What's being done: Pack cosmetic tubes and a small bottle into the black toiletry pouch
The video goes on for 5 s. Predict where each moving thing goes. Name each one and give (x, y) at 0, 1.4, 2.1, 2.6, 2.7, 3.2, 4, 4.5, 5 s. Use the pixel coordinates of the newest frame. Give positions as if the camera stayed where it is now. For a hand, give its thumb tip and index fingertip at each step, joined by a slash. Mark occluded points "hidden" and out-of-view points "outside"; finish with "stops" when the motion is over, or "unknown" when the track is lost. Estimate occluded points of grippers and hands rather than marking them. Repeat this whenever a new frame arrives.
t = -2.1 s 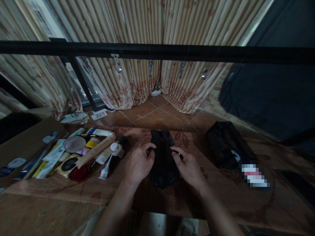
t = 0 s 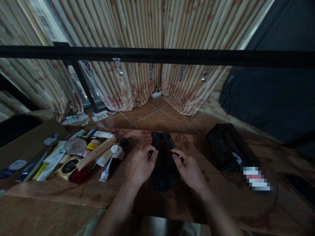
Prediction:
left hand: (156, 151)/(157, 156) (152, 158)/(158, 153) (142, 155)/(150, 149) (145, 154)/(152, 149) (145, 155)/(152, 149) (145, 155)/(152, 149) (146, 155)/(153, 149) stops

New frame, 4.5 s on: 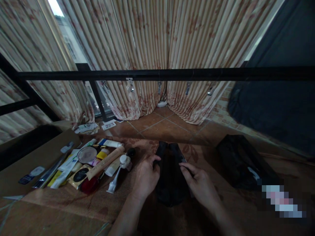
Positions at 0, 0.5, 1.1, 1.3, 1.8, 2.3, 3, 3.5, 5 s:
left hand: (155, 166)/(161, 160) (156, 166)/(162, 160) (157, 167)/(163, 161) (158, 166)/(164, 160) (162, 164)/(166, 160) (165, 165)/(167, 161) (159, 167)/(165, 159) stops
right hand: (181, 167)/(177, 166) (185, 166)/(180, 161) (188, 166)/(182, 163) (188, 166)/(182, 162) (180, 166)/(180, 157) (184, 168)/(178, 156) (183, 165)/(177, 163) (179, 170)/(174, 166) (180, 169)/(176, 171)

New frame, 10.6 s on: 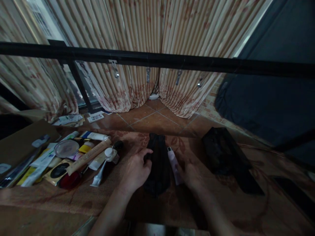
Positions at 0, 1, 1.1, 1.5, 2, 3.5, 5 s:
pink cosmetic tube with silver cap: (175, 166) (186, 151) (193, 151) (198, 155) (202, 154) (195, 159) (191, 155)
right hand: (176, 163)/(178, 155) (178, 154)/(182, 151) (182, 152)/(185, 150) (194, 147)/(190, 149) (201, 148)/(190, 147) (184, 150)/(187, 153) (196, 148)/(185, 149)

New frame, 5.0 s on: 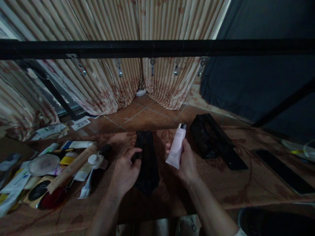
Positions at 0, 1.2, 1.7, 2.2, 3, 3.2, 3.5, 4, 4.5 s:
right hand: (183, 138)/(173, 140) (168, 143)/(173, 143) stops

